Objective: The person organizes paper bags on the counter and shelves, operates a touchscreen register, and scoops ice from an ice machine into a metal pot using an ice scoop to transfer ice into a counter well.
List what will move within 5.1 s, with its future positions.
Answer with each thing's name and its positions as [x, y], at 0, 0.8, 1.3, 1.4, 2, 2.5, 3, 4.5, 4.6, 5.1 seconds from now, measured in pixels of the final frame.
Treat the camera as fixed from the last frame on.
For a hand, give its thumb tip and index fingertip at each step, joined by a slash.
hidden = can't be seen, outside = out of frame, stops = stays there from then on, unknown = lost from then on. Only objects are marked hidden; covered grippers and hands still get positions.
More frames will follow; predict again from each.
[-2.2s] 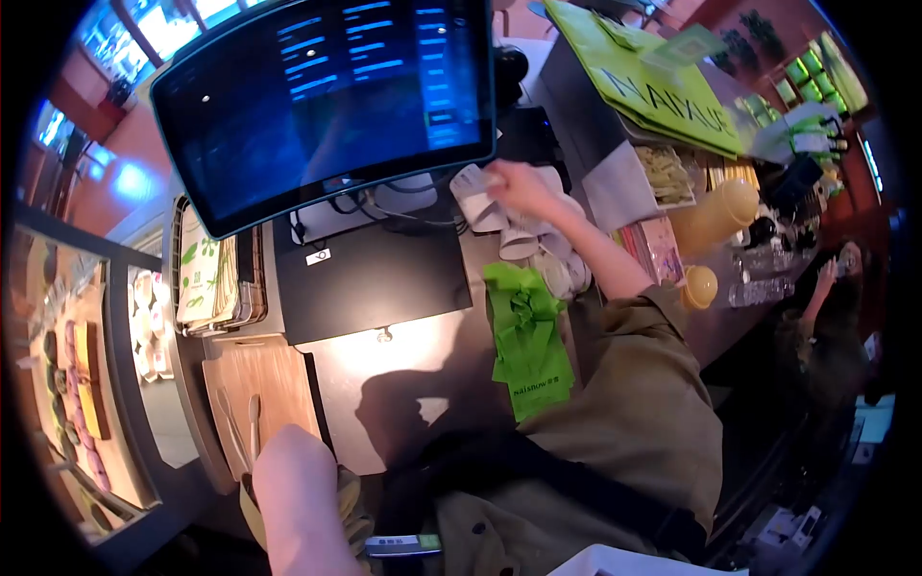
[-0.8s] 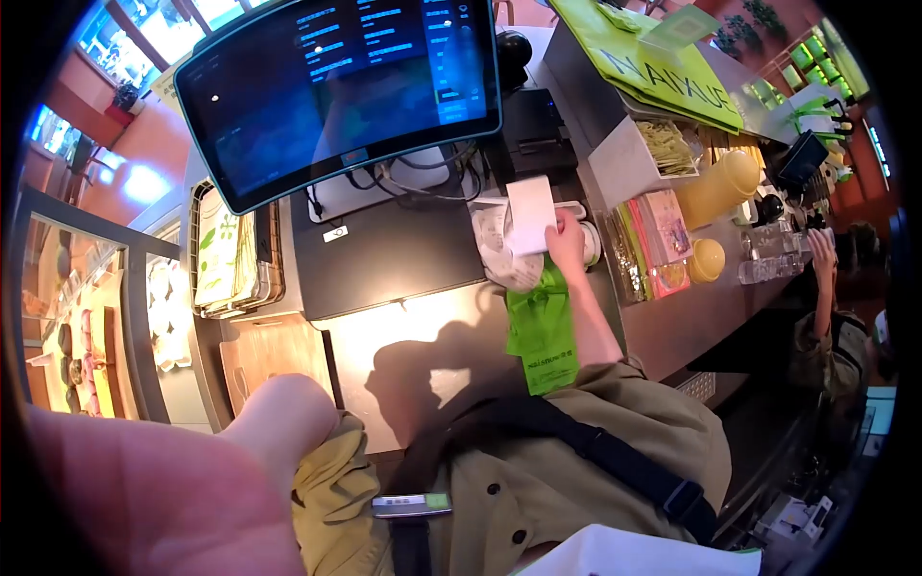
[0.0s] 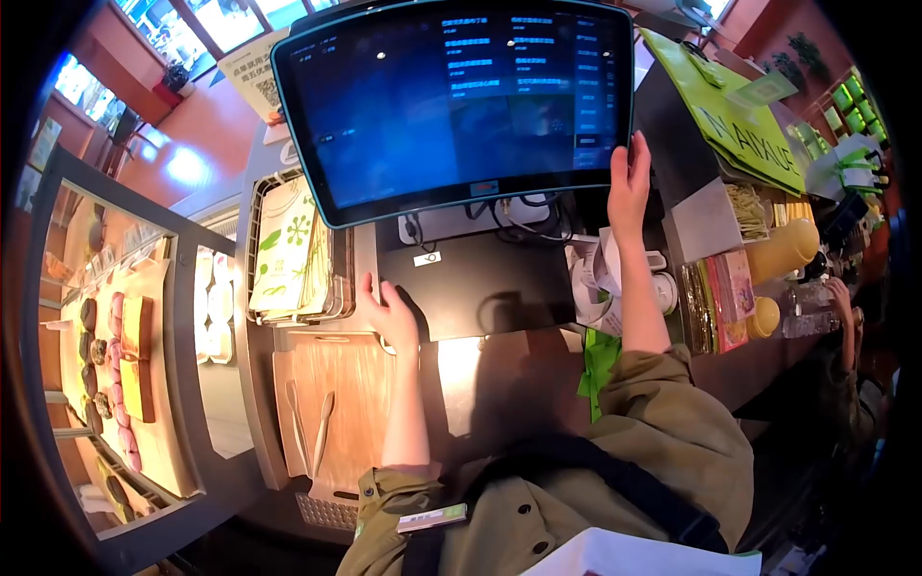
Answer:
left hand: [383, 283]/[367, 275] [397, 283]/[379, 277] [398, 282]/[379, 275] [399, 282]/[379, 275] [400, 280]/[380, 274] [400, 278]/[380, 274] [399, 280]/[381, 277] [400, 283]/[378, 281] [403, 281]/[385, 280] [486, 361]/[483, 349]
right hand: [619, 151]/[633, 135] [828, 404]/[885, 248] unknown

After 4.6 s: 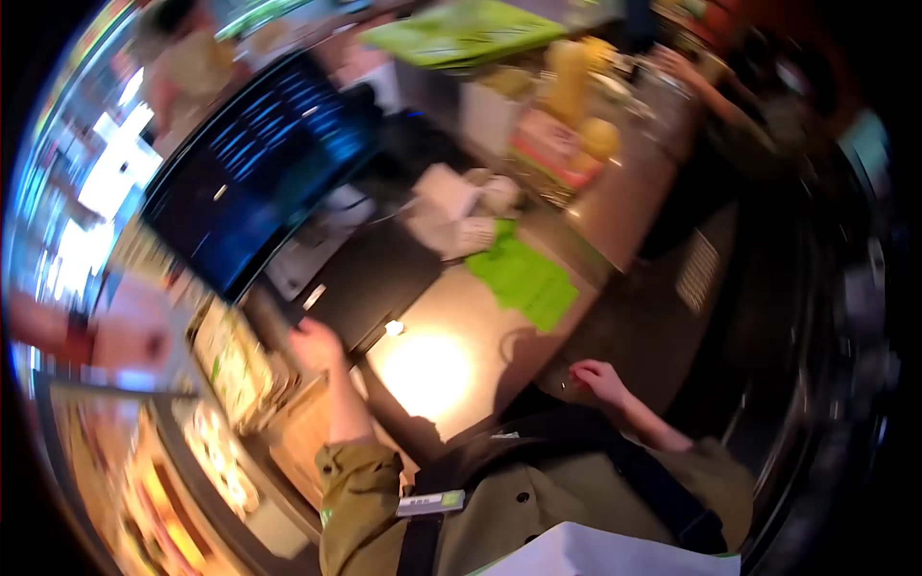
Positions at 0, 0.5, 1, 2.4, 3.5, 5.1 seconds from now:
flat stainless steel well lid: hidden hidden hidden [736, 557] [768, 531] hidden
left hand: [303, 322]/[295, 332] [383, 330]/[376, 324] [655, 372]/[650, 371] [688, 413]/[682, 412] [642, 448]/[636, 449] [743, 142]/[741, 144]
right hand: [579, 371]/[571, 371] [627, 438]/[625, 432] [717, 457]/[715, 454] [713, 552]/[709, 555] [783, 492]/[786, 488] [798, 154]/[799, 159]

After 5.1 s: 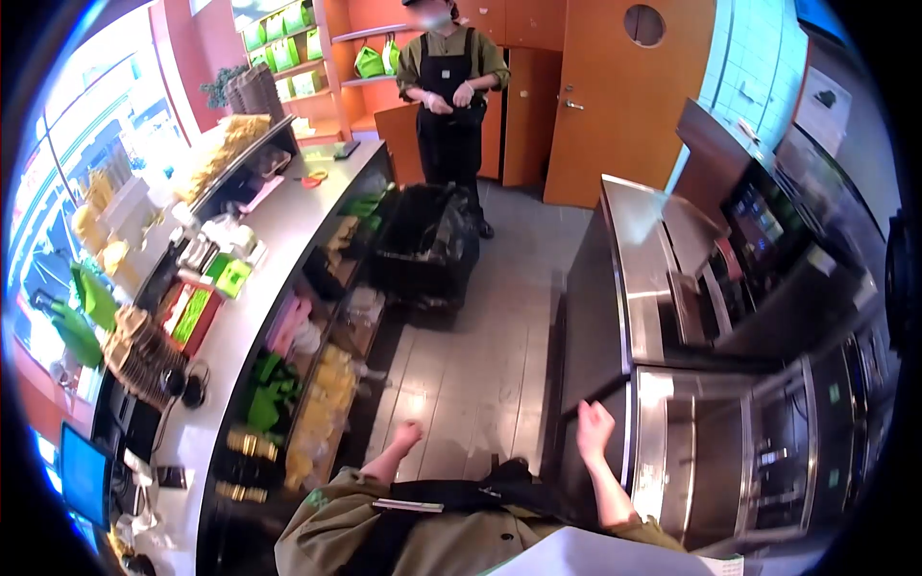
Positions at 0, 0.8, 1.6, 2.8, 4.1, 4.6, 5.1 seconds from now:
left hand: [416, 428]/[418, 430] [463, 232]/[460, 236] [564, 152]/[560, 158] [783, 221]/[782, 222] [873, 384]/[870, 390] unknown
right hand: [582, 404]/[589, 424] [526, 162]/[526, 166] [612, 169]/[611, 174] [786, 238]/[786, 240] [859, 446]/[857, 448] unknown

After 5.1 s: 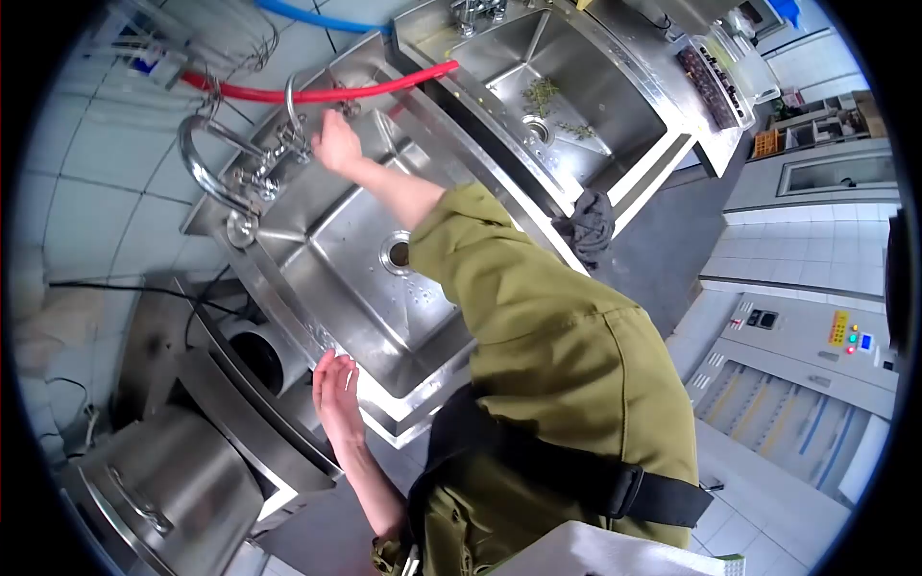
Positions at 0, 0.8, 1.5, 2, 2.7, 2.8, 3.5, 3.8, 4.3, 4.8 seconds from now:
large stainless steel pot: [166, 497] [166, 497] [166, 497] [167, 496] outside outside outside outside outside outside
left hand: [333, 369]/[336, 353] [284, 211]/[290, 206] [318, 538]/[312, 519] [152, 566]/[154, 562] outside outside outside outside outside outside
right hand: [315, 143]/[322, 121] [282, 191]/[295, 193] [308, 263]/[310, 237] [109, 517]/[125, 521] outside outside outside outside unknown

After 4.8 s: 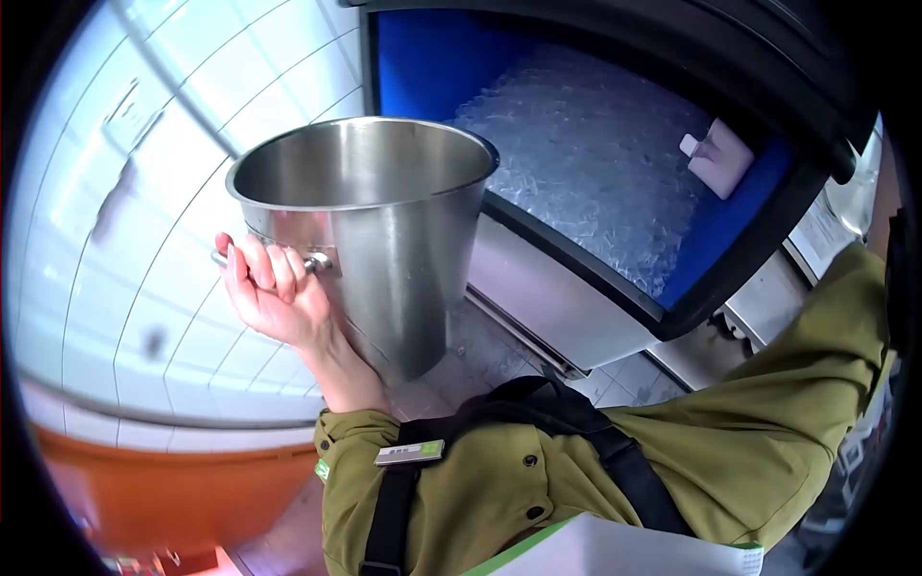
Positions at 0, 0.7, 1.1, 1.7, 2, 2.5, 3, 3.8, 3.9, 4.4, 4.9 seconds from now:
large stainless steel pot: [372, 233] [343, 191] [345, 191] [352, 180] [352, 176] [351, 186] [352, 191] [346, 210] [342, 213] [347, 187] [346, 197]
white plastic ice scoop: [716, 158] [672, 154] [561, 191] [468, 95] [470, 95] [540, 157] [414, 86] [505, 101] [517, 104] [574, 120] [725, 149]
left hand: [227, 257]/[232, 239] [238, 173]/[245, 157] [244, 166]/[249, 155] [254, 140]/[262, 123] [259, 134]/[268, 119] [251, 153]/[258, 139] [256, 147]/[265, 133] [256, 149]/[252, 145] [251, 151]/[248, 148] [240, 169]/[246, 170] [240, 186]/[242, 172]
right hand: [788, 46]/[781, 28] [648, 158]/[647, 160] [573, 197]/[578, 201] [515, 122]/[512, 114] [522, 115]/[519, 113] [545, 184]/[552, 189] [490, 108]/[486, 105] [461, 150]/[460, 145] [456, 143]/[457, 142] [579, 160]/[589, 161] [720, 144]/[713, 142]

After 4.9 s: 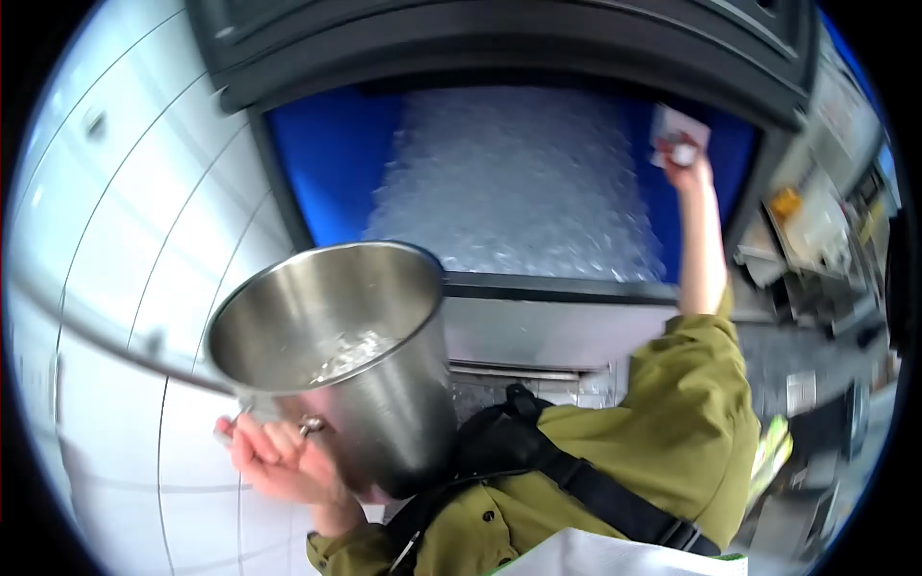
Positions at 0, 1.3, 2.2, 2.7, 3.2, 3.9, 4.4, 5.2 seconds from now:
large stainless steel pot: [343, 360] outside outside outside [394, 572] [414, 536] [415, 550] [408, 566]
white plastic ice scoop: [680, 140] hidden [834, 463] [834, 463] [676, 477] [523, 314] [546, 405] [424, 441]
left hand: [236, 435]/[229, 417] outside outside unknown
right hand: [676, 137]/[664, 136] [466, 427]/[462, 441] [445, 357]/[463, 354] [796, 302]/[768, 301] [688, 435]/[676, 411] [556, 316]/[555, 306] [611, 344]/[596, 335] [528, 367]/[508, 354]

